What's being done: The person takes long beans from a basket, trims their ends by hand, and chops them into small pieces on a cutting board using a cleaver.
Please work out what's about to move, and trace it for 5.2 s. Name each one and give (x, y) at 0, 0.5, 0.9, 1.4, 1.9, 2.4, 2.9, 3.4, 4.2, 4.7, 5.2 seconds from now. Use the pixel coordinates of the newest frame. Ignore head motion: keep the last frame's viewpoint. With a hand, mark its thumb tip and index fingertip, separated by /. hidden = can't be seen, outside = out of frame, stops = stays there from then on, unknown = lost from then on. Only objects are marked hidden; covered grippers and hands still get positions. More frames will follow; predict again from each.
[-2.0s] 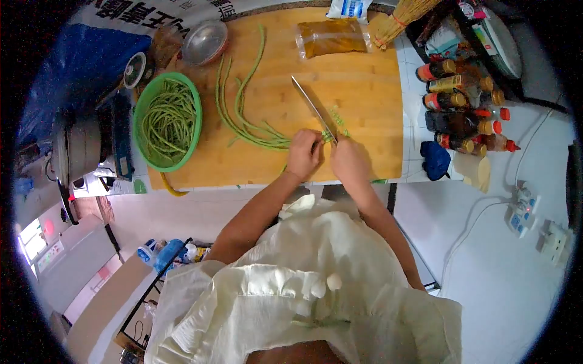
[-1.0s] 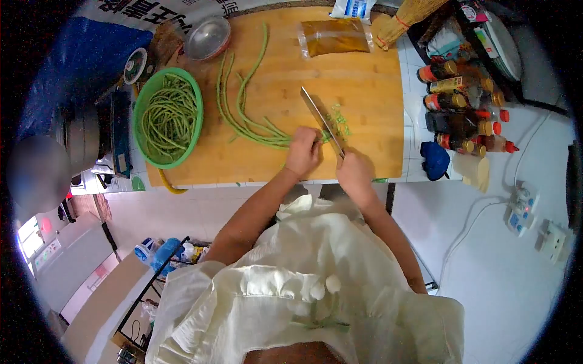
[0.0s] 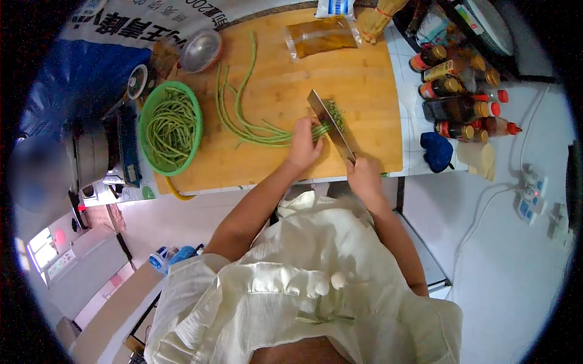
steel cleaver: (332, 126) (325, 123) (317, 115) (323, 122) (308, 111) (338, 120) (322, 122) (323, 117) (306, 115) (327, 116) (313, 123)
left hand: (320, 136)/(317, 123) (310, 143)/(310, 130) (310, 142)/(310, 131) (311, 143)/(310, 132) (310, 143)/(310, 132) (314, 141)/(313, 129) (316, 139)/(312, 133) (315, 138)/(311, 133) (315, 139)/(309, 131) (311, 141)/(309, 131) (307, 141)/(305, 132)
right hand: (346, 161)/(353, 163) (343, 157)/(349, 160) (338, 149)/(343, 148) (343, 159)/(349, 159) (330, 146)/(337, 148) (350, 157)/(358, 159) (342, 157)/(348, 157) (341, 151)/(345, 153) (329, 150)/(334, 150) (341, 155)/(347, 157) (332, 158)/(339, 160)

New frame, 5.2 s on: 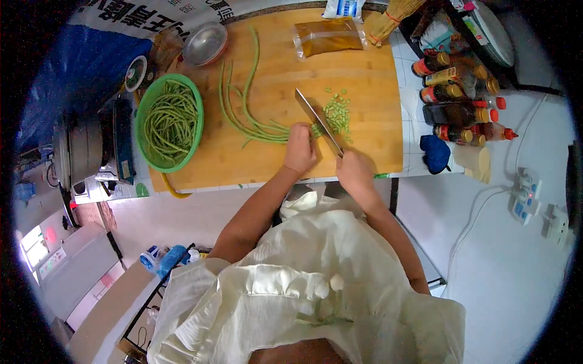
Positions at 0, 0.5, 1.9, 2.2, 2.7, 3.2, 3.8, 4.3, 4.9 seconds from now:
steel cleaver: (319, 122) (317, 124) (313, 102) (322, 118) (320, 119) (315, 113) (314, 119) (310, 119) (318, 126)
right hand: (337, 158)/(343, 159) (340, 159)/(344, 157) (335, 141)/(337, 144) (342, 151)/(347, 150) (339, 156)/(344, 155) (334, 148)/(339, 147) (333, 154)/(340, 156) (332, 152)/(335, 152) (337, 163)/(343, 163)

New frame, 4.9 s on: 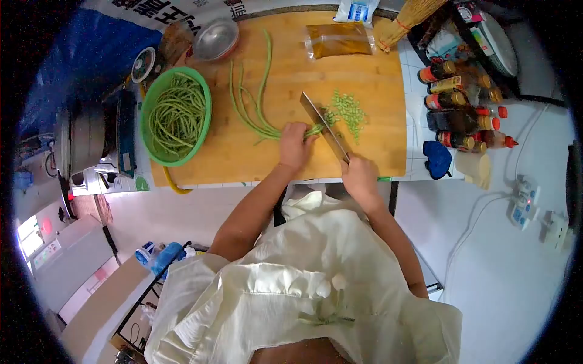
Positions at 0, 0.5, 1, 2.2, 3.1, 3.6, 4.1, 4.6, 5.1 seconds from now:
steel cleaver: (325, 126) (302, 105) (335, 117) (312, 107) (310, 107) (325, 121) (313, 118) (316, 121) (314, 125)
right hand: (342, 164)/(348, 165) (325, 140)/(330, 143) (349, 154)/(355, 154) (332, 146)/(335, 149) (330, 144)/(335, 148) (340, 157)/(346, 159) (332, 154)/(339, 156) (334, 158)/(339, 158) (330, 161)/(338, 163)

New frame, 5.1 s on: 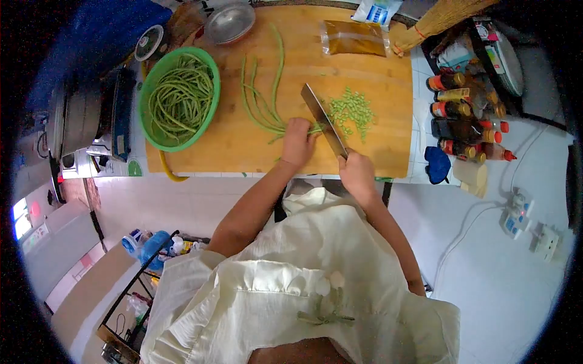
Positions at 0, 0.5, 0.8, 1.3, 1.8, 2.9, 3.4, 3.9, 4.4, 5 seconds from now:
steel cleaver: (324, 120) (316, 110) (319, 119) (334, 112) (329, 119) (323, 121) (310, 102) (320, 118) (308, 106) (337, 113)
right hand: (338, 158)/(345, 161) (334, 149)/(339, 150) (338, 159)/(342, 159) (343, 153)/(349, 158) (343, 157)/(350, 159) (342, 158)/(347, 159) (330, 141)/(334, 142) (336, 157)/(343, 162) (328, 146)/(331, 151) (347, 150)/(352, 151)

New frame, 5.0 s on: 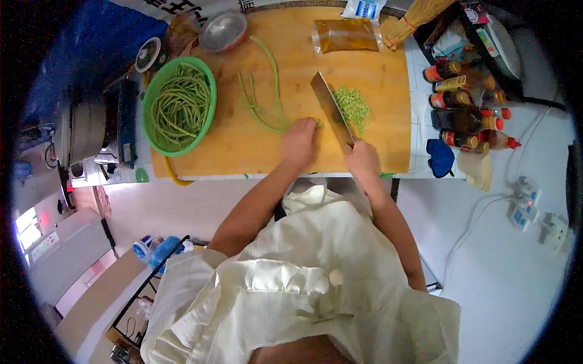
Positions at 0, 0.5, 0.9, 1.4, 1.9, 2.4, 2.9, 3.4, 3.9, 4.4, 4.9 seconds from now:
steel cleaver: (332, 110) (327, 121) (324, 121) (310, 107) (324, 102) (313, 120) (319, 118) (324, 123) (317, 118) (313, 116) (320, 117)
right hand: (345, 147)/(351, 148) (343, 159)/(350, 160) (341, 157)/(348, 158) (333, 145)/(337, 151) (337, 140)/(343, 143) (335, 154)/(343, 157) (339, 153)/(345, 155) (342, 158)/(350, 162) (339, 155)/(343, 157) (336, 155)/(340, 154) (335, 154)/(345, 158)

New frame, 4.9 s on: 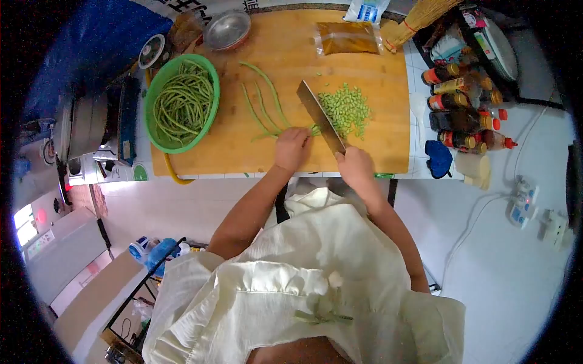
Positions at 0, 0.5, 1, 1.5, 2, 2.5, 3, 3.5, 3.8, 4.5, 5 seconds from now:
steel cleaver: (322, 116) (309, 109) (331, 119) (322, 122) (310, 115) (322, 110) (308, 113) (328, 118) (323, 120) (309, 106) (322, 121)
right hand: (336, 153)/(346, 158) (328, 146)/(334, 150) (345, 155)/(351, 157) (340, 159)/(346, 161) (334, 153)/(339, 151) (335, 148)/(343, 154) (330, 151)/(334, 154) (340, 153)/(347, 156) (339, 158)/(348, 162) (329, 148)/(335, 151) (338, 158)/(345, 159)

